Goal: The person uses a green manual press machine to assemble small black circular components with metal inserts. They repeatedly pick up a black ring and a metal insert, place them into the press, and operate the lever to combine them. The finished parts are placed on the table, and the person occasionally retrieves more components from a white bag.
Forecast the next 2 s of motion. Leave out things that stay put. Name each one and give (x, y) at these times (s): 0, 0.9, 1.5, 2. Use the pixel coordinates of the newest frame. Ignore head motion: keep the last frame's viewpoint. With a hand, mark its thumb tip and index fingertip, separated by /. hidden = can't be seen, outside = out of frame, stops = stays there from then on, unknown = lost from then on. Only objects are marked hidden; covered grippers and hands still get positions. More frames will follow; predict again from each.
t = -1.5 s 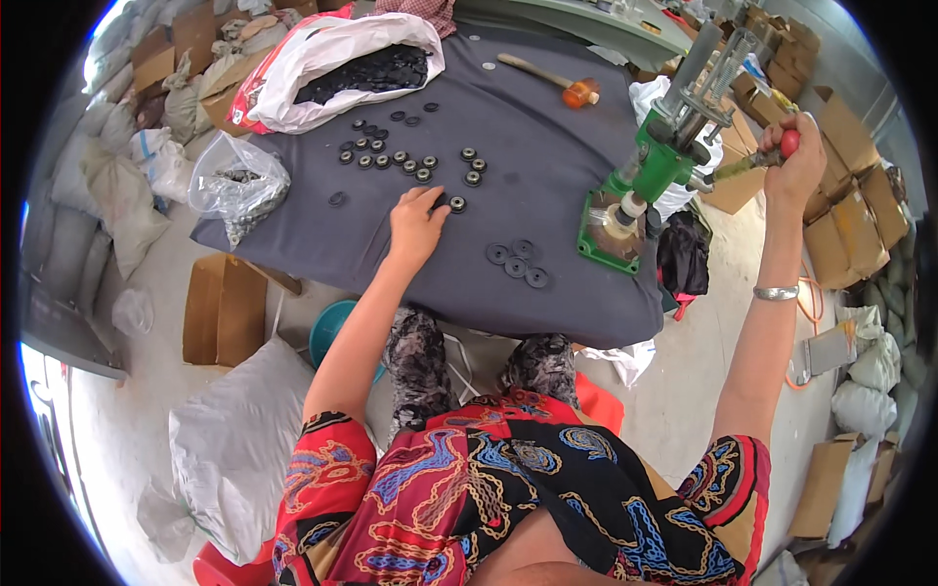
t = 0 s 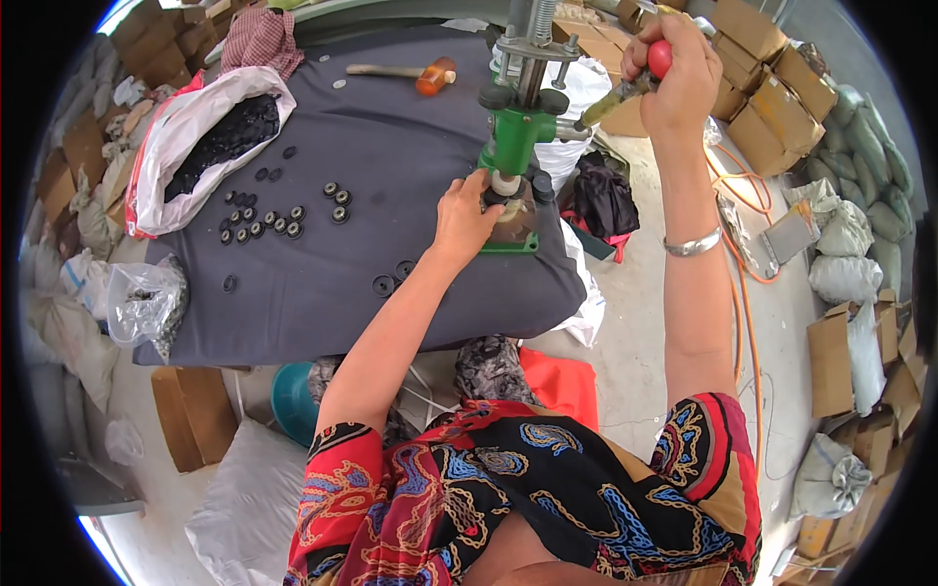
press lever with red knob: (657, 62) (641, 218) (670, 52) (667, 49)
black ring with metal insert: (340, 214) (341, 210) (363, 239) (363, 239)
left hand: (499, 209)/(485, 171) (355, 223)/(351, 206) (240, 281)/(239, 262) (284, 269)/(275, 261)
right hand: (669, 23)/(646, 37) (645, 199)/(630, 208) (673, 11)/(657, 30) (672, 11)/(656, 28)

